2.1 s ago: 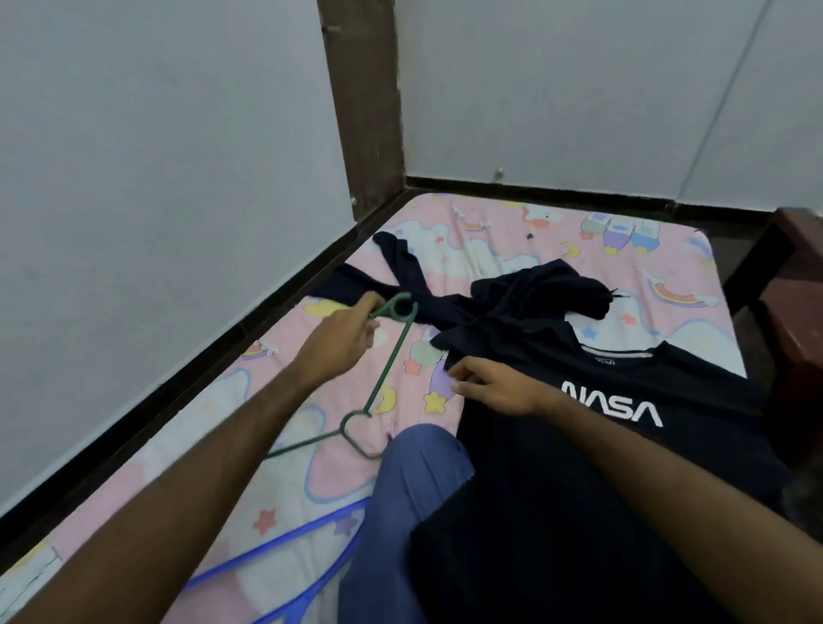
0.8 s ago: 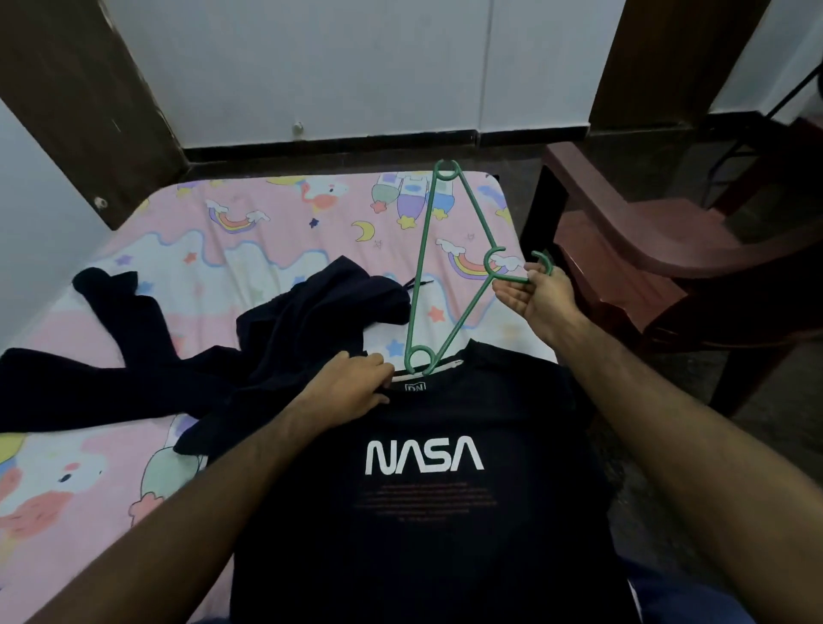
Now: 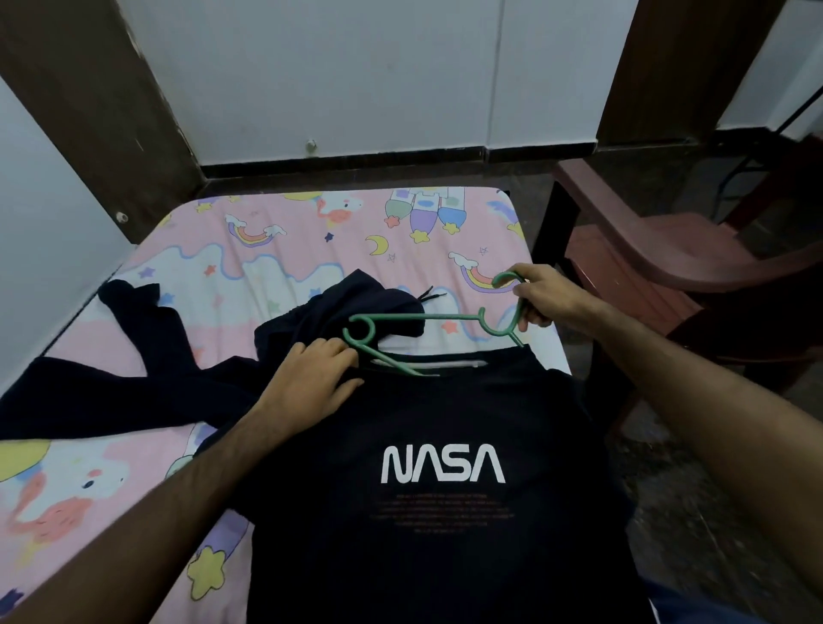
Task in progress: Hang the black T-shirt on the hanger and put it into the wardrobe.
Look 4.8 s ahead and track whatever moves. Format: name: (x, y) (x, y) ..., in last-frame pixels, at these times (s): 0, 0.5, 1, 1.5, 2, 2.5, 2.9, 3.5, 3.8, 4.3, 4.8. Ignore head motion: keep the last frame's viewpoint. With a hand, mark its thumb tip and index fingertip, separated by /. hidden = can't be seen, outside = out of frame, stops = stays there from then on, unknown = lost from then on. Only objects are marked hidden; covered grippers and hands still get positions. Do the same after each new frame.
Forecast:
green plastic hanger: (491, 331) (461, 346) (426, 168) hidden hidden hidden hidden hidden hidden hidden hidden
left hand: (360, 381)/(350, 372) (346, 367)/(349, 365) (305, 223)/(286, 238) outside unknown
right hand: (528, 292)/(499, 287) (484, 279)/(464, 286) (460, 52)/(443, 43) outside unknown

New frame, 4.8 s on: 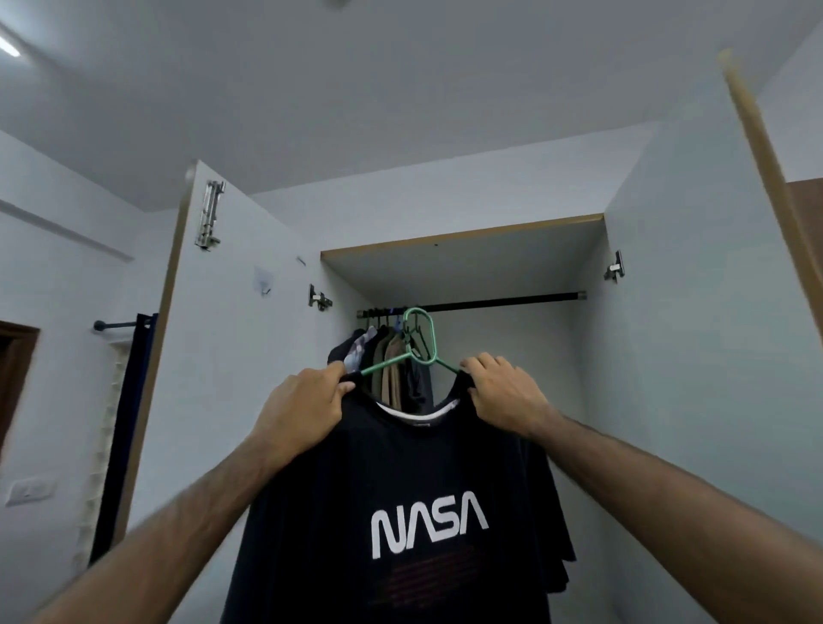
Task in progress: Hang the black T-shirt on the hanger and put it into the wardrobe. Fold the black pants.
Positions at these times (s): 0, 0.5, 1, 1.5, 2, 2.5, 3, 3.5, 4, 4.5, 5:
green plastic hanger: (420, 362) (428, 364) (442, 349) (426, 343) (421, 340) (433, 347) hidden hidden hidden hidden hidden
black NASA T-shirt: (418, 547) (419, 482) (435, 434) (420, 404) (420, 402) (433, 426) (433, 426) hidden hidden hidden hidden
left hand: (349, 380)/(338, 388) (385, 370)/(378, 373) (412, 348)/(405, 352) (410, 335)/(406, 335) (406, 335)/(404, 333) (385, 391)/(378, 367) (245, 522)/(226, 479) unknown
right hand: (472, 388)/(468, 372) (449, 403)/(456, 369) (447, 382)/(452, 372) (433, 369)/(434, 359) (427, 367)/(428, 355) (401, 395)/(406, 370) (262, 525)/(261, 470) unknown

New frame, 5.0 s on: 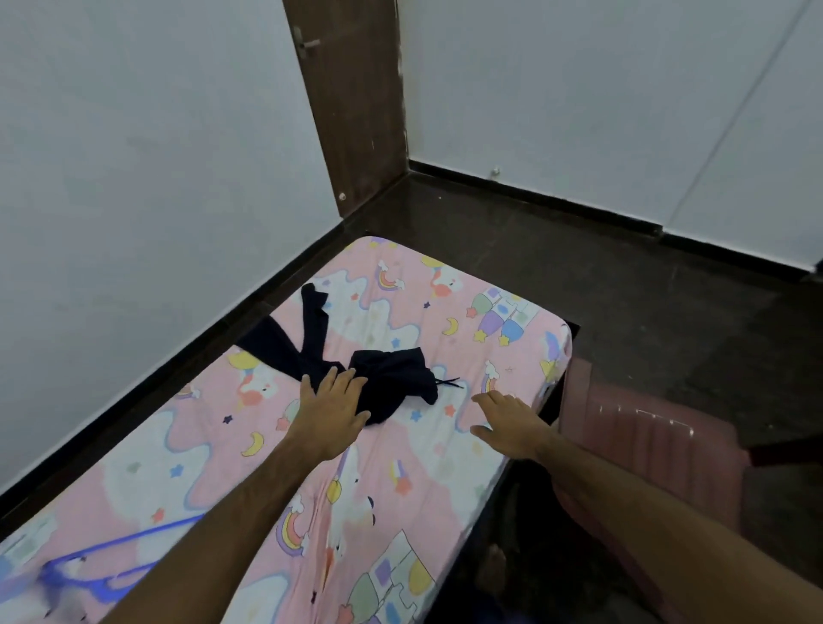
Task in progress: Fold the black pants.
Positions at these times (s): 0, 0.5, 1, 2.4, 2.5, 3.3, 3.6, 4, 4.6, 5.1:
black drawstring pants: (366, 373) (366, 373) (360, 380) (268, 445) (204, 455) (292, 498) (266, 510) (283, 502) (208, 456) (217, 462)
left hand: (367, 406)/(361, 373) (390, 399)/(388, 385) (402, 376)/(397, 369) (261, 376)/(262, 373) (177, 373)/(167, 366) (250, 400)/(253, 398) (237, 362)/(224, 370) (243, 346)/(236, 340) outside outside
right hand: (473, 427)/(477, 398) (433, 389)/(439, 378) (433, 428)/(419, 431) (353, 455)/(359, 454) (309, 478)/(306, 481) (398, 480)/(398, 463) (364, 497)/(374, 479) (400, 480)/(420, 457) unknown

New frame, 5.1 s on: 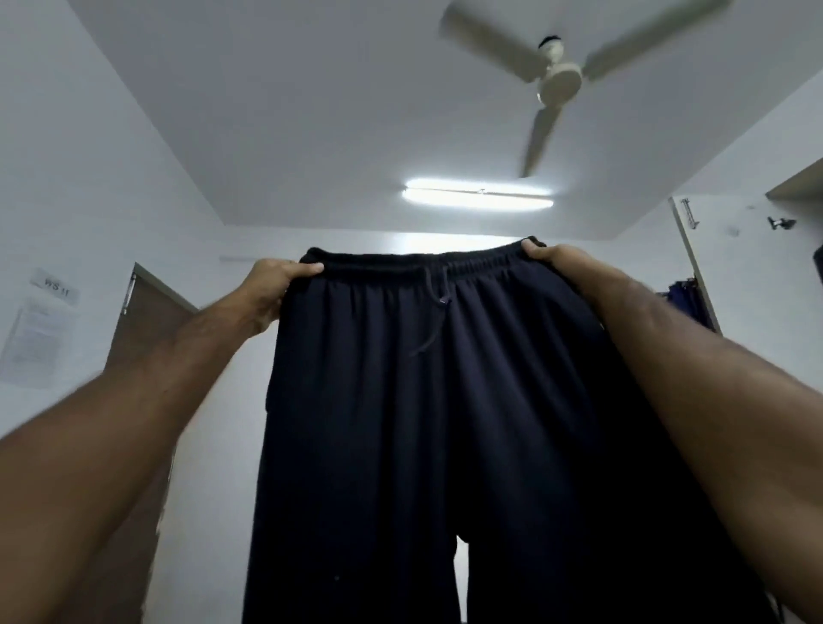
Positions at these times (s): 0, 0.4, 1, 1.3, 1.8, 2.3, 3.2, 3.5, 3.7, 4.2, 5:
black drawstring pants: (444, 489) (434, 517) outside outside (395, 574) (375, 472) (371, 561) outside outside outside outside
left hand: (325, 270)/(319, 277) (374, 303)/(374, 315) (347, 437)/(347, 449) (393, 420)/(392, 439) (373, 398)/(364, 405) (349, 268)/(348, 262) (348, 359)/(347, 348) (353, 443)/(356, 433) (359, 561)/(360, 543) outside outside
right hand: (519, 242)/(516, 269) (475, 302)/(485, 311) (466, 423)/(472, 428) (398, 419)/(402, 428) (410, 355)/(406, 355) (402, 261)/(403, 255) (415, 355)/(421, 341) (425, 432)/(426, 415) (438, 541)/(433, 523) outside outside

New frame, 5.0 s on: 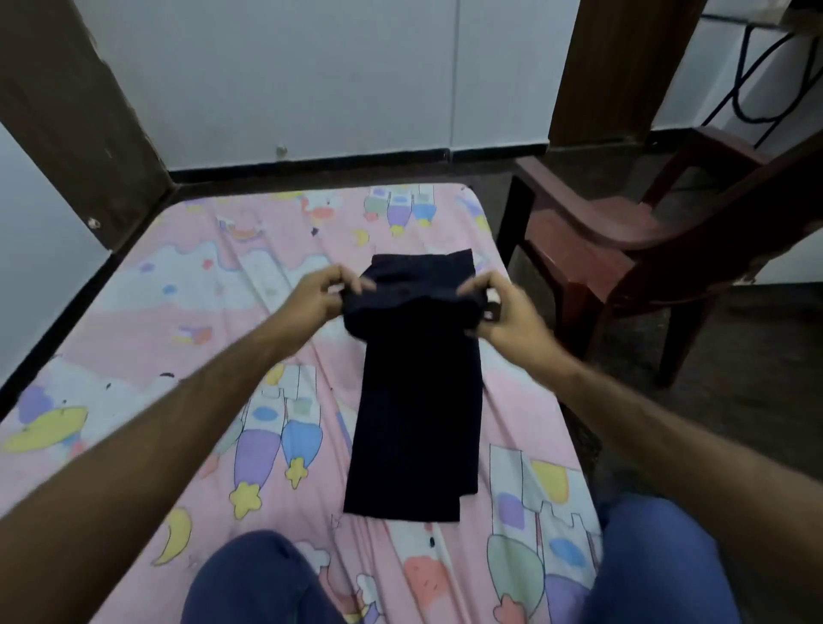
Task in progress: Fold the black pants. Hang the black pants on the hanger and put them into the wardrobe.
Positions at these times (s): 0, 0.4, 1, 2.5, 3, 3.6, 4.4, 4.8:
black drawstring pants: (418, 367) (408, 393) (417, 405) (425, 472) (425, 472) (425, 472) (426, 408) (423, 405)
blue plastic hanger: hidden hidden hidden (68, 583) (300, 378) (407, 438) (427, 490) (432, 462)
left hand: (341, 313)/(355, 297) (358, 414)/(356, 402) (388, 461)/(378, 462) (18, 437)/(28, 415) (229, 307)/(253, 320) (476, 552)/(478, 521) (365, 509)/(426, 493) (398, 476)/(412, 468)
right hand: (475, 337)/(464, 303) (466, 433)/(455, 421) (461, 457)/(465, 469) (310, 498)/(293, 487) (391, 370)/(388, 391) (461, 450)/(453, 459) (489, 531)/(489, 500) (499, 514)/(490, 481)

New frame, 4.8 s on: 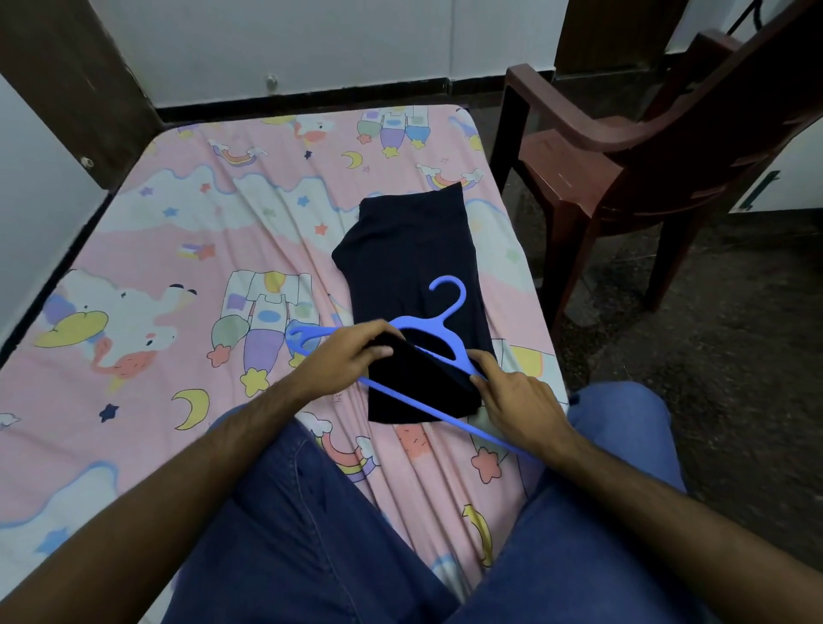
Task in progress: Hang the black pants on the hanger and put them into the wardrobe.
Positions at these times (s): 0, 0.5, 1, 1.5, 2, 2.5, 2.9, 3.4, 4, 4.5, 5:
black drawstring pants: (411, 296) (415, 309) (417, 315) (417, 315) (417, 315) (408, 243) (441, 176) (773, 55) outside hidden hidden
blue plastic hanger: (418, 337) (451, 283) (428, 276) (414, 236) (408, 160) (401, 79) outside outside outside hidden hidden
left hand: (387, 348)/(400, 341) (367, 295)/(375, 289) (432, 377)/(456, 346) (418, 303)/(433, 274) (413, 263)/(422, 235) (360, 194)/(369, 151) outside outside outside unknown
right hand: (475, 375)/(469, 353) (504, 326)/(500, 313) (479, 290)/(476, 294) (458, 240)/(462, 246) (450, 165)/(453, 173) (456, 81)/(466, 94) outside outside outside unknown

